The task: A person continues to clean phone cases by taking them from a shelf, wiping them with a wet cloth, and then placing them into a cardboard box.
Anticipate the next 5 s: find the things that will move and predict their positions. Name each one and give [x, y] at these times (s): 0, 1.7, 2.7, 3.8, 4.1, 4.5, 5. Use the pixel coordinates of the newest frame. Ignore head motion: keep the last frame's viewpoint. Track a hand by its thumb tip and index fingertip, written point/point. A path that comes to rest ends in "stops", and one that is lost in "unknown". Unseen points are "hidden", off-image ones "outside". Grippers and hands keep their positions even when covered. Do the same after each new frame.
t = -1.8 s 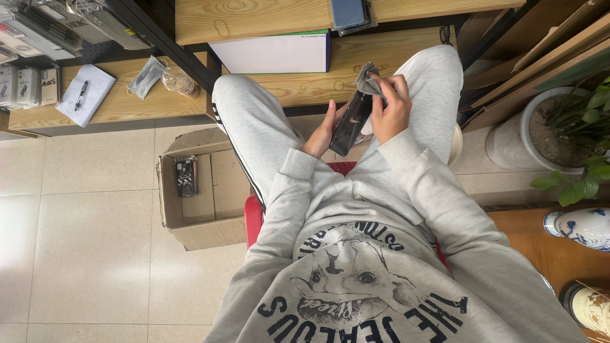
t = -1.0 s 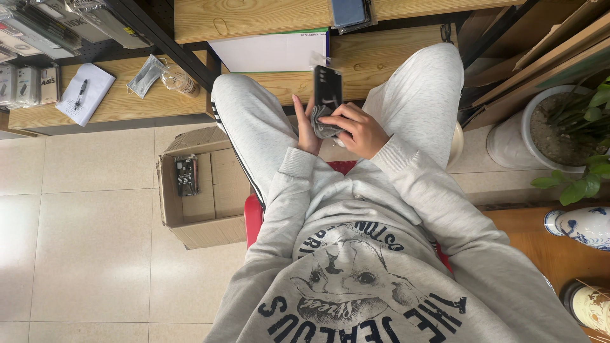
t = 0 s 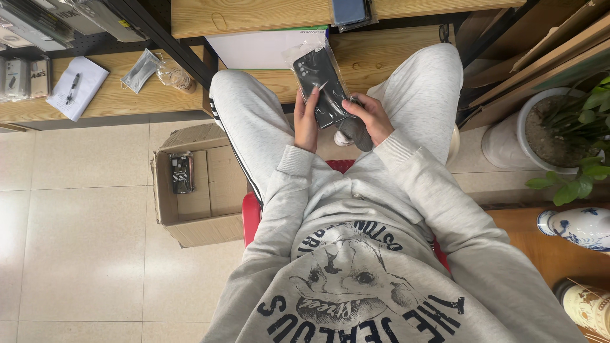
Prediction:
black phone case in plastic sleeve: [322, 86] hidden [348, 1] outside [288, 12] [265, 24] [147, 125]
stack of dark and blue packaged phone cases: [351, 11] [351, 11] [351, 11] outside [297, 8] [261, 29] [145, 128]
left hand: [314, 87]/[312, 76] [338, 96]/[346, 96] [340, 99]/[347, 100] [337, 101]/[345, 105] [319, 89]/[317, 81] [250, 81]/[229, 66] [146, 141]/[145, 133]
right hand: [341, 103]/[342, 105] [452, 66]/[458, 69] [397, 2]/[398, 8] [337, 9]/outside [302, 35]/[311, 21] [264, 60]/[263, 39] [174, 100]/[171, 82]

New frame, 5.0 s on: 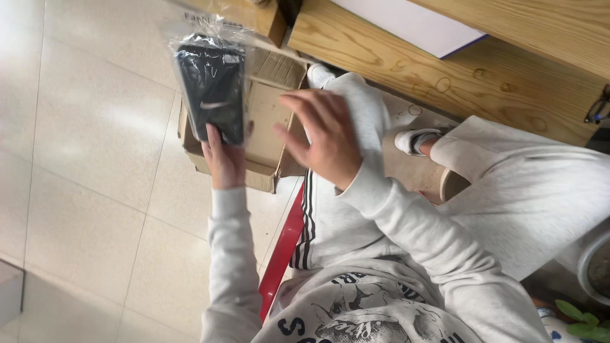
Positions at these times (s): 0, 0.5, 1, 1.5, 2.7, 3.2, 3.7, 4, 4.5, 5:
black phone case in plastic sleeve: [213, 91] [239, 120] [242, 107] [242, 109] [325, 125] hidden hidden hidden hidden hidden
stack of dark and blue packaged phone cases: [210, 93] [238, 121] [241, 109] [241, 111] [323, 127] hidden hidden hidden hidden hidden
left hand: [209, 124]/[209, 108] [231, 126]/[230, 140] [232, 112]/[231, 126] [240, 116]/[237, 128] outside outside outside outside outside outside
right hand: [272, 126]/[277, 100] [255, 122]/[262, 119] [252, 119]/[256, 119] [251, 122]/[254, 122] [477, 141]/[479, 149] [499, 108]/[497, 113] [484, 95]/[483, 100] [479, 96]/[477, 100] stops

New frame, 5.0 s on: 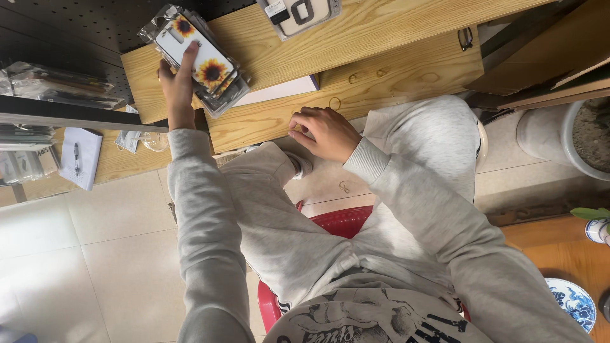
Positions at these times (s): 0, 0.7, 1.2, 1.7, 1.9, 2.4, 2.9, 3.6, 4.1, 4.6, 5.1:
gray cleaning cloth: hidden hidden [446, 133] [439, 142] [441, 139] [452, 155] [447, 141] [454, 147] [458, 151] stops
left hand: [196, 45]/[162, 62] [278, 123]/[284, 116] [311, 132]/[308, 121] [313, 129]/[308, 119] [313, 130]/[308, 121] [316, 127]/[309, 119] stops
right hand: [291, 132]/[296, 133] [439, 50]/[440, 63] [470, 130]/[476, 132] [435, 153]/[439, 150] [449, 155]/[448, 150] [463, 161]/[457, 159] [433, 155]/[439, 136] [438, 162]/[444, 152] [448, 142]/[452, 144] [455, 135]/[455, 147] [467, 134]/[455, 148]

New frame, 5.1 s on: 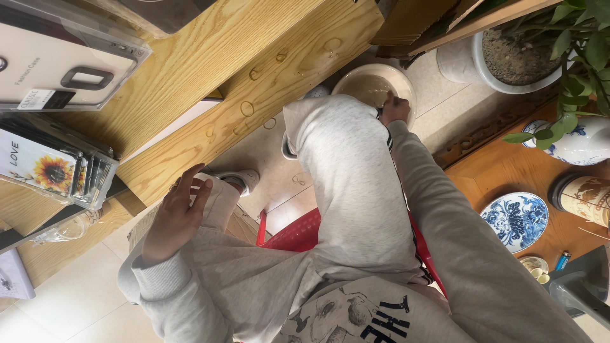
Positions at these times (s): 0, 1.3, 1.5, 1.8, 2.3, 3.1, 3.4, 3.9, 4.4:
gray cleaning cloth: [389, 107] [383, 102] [390, 100] [389, 101] [393, 100] [396, 98] [399, 98] [390, 97] [389, 97]
right hand: [391, 90]/[385, 106] [375, 96]/[385, 94] [373, 100]/[385, 97] [368, 95]/[376, 99] [376, 90]/[378, 106] [385, 88]/[383, 107] [395, 78]/[386, 107] [367, 95]/[380, 95] [375, 91]/[380, 94]

